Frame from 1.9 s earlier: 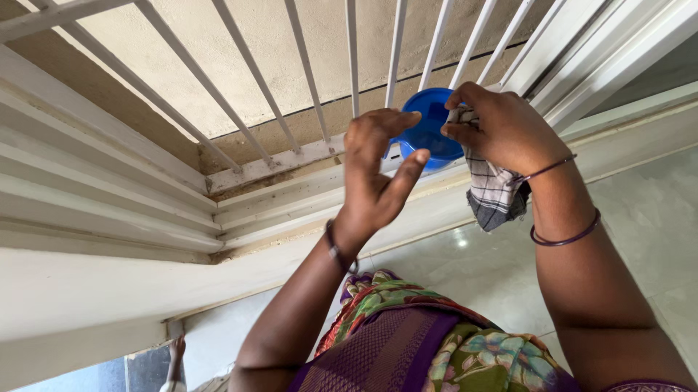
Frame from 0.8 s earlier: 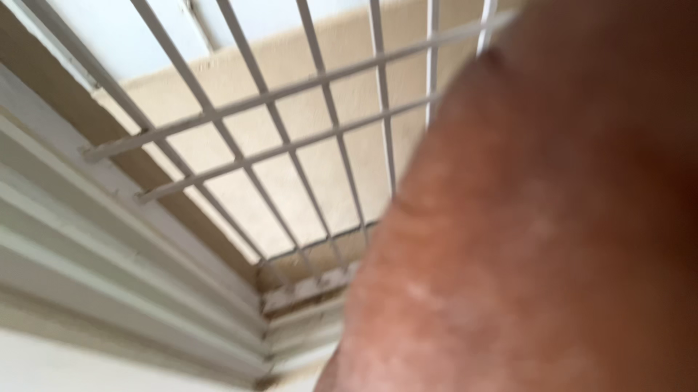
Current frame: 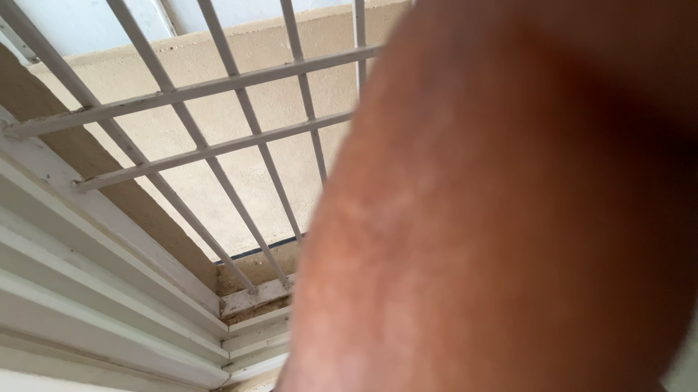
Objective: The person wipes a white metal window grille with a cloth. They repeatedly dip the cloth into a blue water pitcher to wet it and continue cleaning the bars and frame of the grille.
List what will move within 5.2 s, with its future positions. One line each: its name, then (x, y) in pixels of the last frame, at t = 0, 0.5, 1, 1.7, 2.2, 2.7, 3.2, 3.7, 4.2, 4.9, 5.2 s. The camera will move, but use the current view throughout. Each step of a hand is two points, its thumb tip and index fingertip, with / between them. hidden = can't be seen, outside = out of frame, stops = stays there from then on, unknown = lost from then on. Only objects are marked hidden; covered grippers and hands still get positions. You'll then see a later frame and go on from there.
grey checked cloth: hidden (496, 276) (455, 278) (456, 259) (476, 270) (471, 271) (467, 263) (393, 182) (340, 77) (343, 147) (311, 129)
left hand: (574, 167)/(509, 101) (385, 313)/(298, 132) (400, 288)/(390, 242) (413, 277)/(397, 233) (466, 235)/(437, 194) (470, 246)/(444, 205) (459, 233)/(446, 208) (385, 159)/(370, 128) (345, 121)/(335, 71) (333, 104)/(324, 98) (285, 87)/(288, 90)
right hand: (464, 256)/(469, 232) (447, 235)/(453, 210) (409, 252)/(403, 248) (427, 213)/(420, 210) (433, 197)/(428, 192) (425, 205)/(426, 209) (414, 197)/(419, 201) (387, 135)/(389, 105) (347, 89)/(353, 41) (378, 80)/(372, 80) (350, 92)/(350, 77)

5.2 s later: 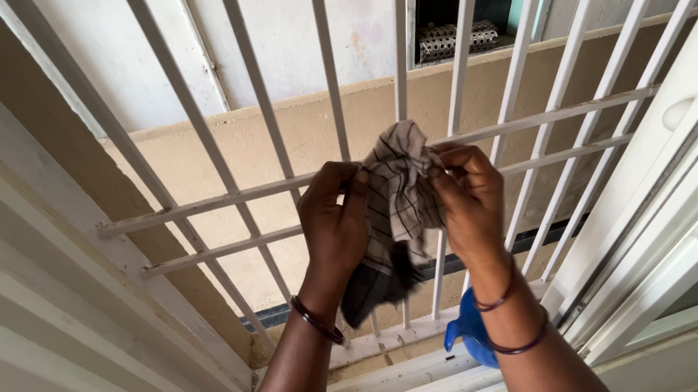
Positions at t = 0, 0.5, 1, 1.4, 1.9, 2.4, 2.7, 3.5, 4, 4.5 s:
grey checked cloth: (393, 212) (383, 160) (390, 182) (349, 181) (285, 196) (173, 248) (149, 272) (298, 247) (453, 193) (529, 176)
left hand: (370, 173)/(372, 176) (384, 184)/(371, 147) (387, 185)/(381, 145) (339, 204)/(338, 169) (285, 229)/(264, 192) (219, 254)/(156, 243) (226, 271)/(149, 279) (300, 286)/(286, 263) (426, 235)/(427, 199) (501, 216)/(512, 176)
right hand: (430, 174)/(433, 160) (386, 194)/(388, 162) (387, 183)/(383, 154) (348, 213)/(349, 171) (277, 241)/(261, 190) (181, 278)/(155, 259) (173, 312)/(142, 292) (298, 285)/(291, 266) (429, 232)/(438, 198) (494, 205)/(524, 171)

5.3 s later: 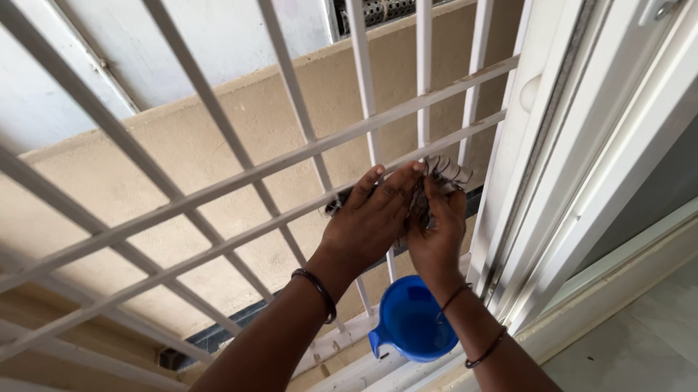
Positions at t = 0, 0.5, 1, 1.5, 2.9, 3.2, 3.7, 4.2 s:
grey checked cloth: (428, 187) (399, 196) (355, 218) (359, 224) (322, 235) (283, 268) (289, 310) (253, 300)
left hand: (402, 216)/(414, 179) (377, 220)/(385, 188) (332, 259)/(332, 230) (350, 281)/(339, 241) (330, 287)/(311, 249) (303, 311)/(262, 279) (299, 347)/(269, 313) (268, 332)/(229, 299)
right hand: (413, 207)/(426, 175) (397, 217)/(400, 193) (347, 242)/(348, 227) (341, 260)/(340, 221) (309, 313)/(318, 240) (249, 351)/(268, 268) (254, 386)/(274, 309) (206, 377)/(226, 299)

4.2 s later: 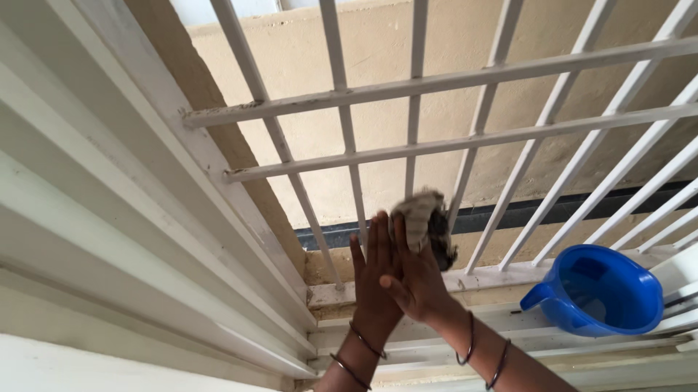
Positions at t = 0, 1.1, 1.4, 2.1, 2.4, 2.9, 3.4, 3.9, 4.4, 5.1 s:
grey checked cloth: (421, 225) (401, 290) (386, 287) (367, 272) (350, 206) (360, 276) (306, 250) (292, 221) (301, 239) (341, 305)
left hand: (416, 260)/(392, 219) (394, 331)/(381, 302) (384, 327)/(362, 294) (390, 313)/(341, 272) (372, 254)/(320, 207) (365, 304)/(348, 274) (317, 267)/(276, 245) (315, 244)/(267, 215) (308, 268)/(283, 241) (346, 338)/(325, 308)
right hand: (382, 279)/(396, 217) (361, 331)/(384, 298) (361, 339)/(370, 298) (353, 328)/(349, 270) (351, 290)/(330, 205) (337, 313)/(340, 272) (292, 319)/(294, 253) (311, 274)/(307, 209) (317, 260)/(312, 231) (342, 328)/(325, 301)

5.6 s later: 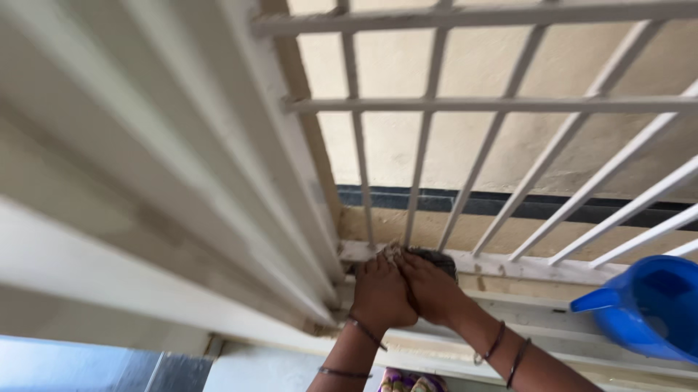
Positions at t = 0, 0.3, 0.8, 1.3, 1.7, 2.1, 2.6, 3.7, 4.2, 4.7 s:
grey checked cloth: (404, 259) (456, 274) (535, 282) (478, 276) (562, 133) (561, 124) (590, 70) outside outside outside
left hand: (405, 303)/(394, 263) (451, 328)/(438, 272) (534, 353)/(522, 283) (478, 326)/(468, 281) (521, 195)/(512, 146) (534, 171)/(528, 129) (559, 148)/(536, 92) outside outside outside
right hand: (405, 285)/(399, 259) (440, 297)/(440, 271) (525, 309)/(536, 277) (473, 303)/(475, 280) (532, 180)/(565, 139) (550, 169)/(567, 134) (607, 120)/(614, 94) unknown

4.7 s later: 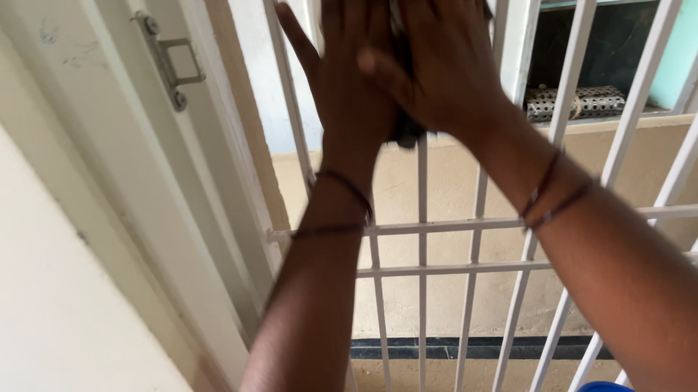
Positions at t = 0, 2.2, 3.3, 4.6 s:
grey checked cloth: (402, 60) outside (299, 203) (407, 240)
left hand: (404, 36)/outside outside (352, 243)/(311, 212) (456, 293)/(400, 255)
right hand: (364, 63)/outside outside (249, 296)/(284, 216) (418, 286)/(412, 266)

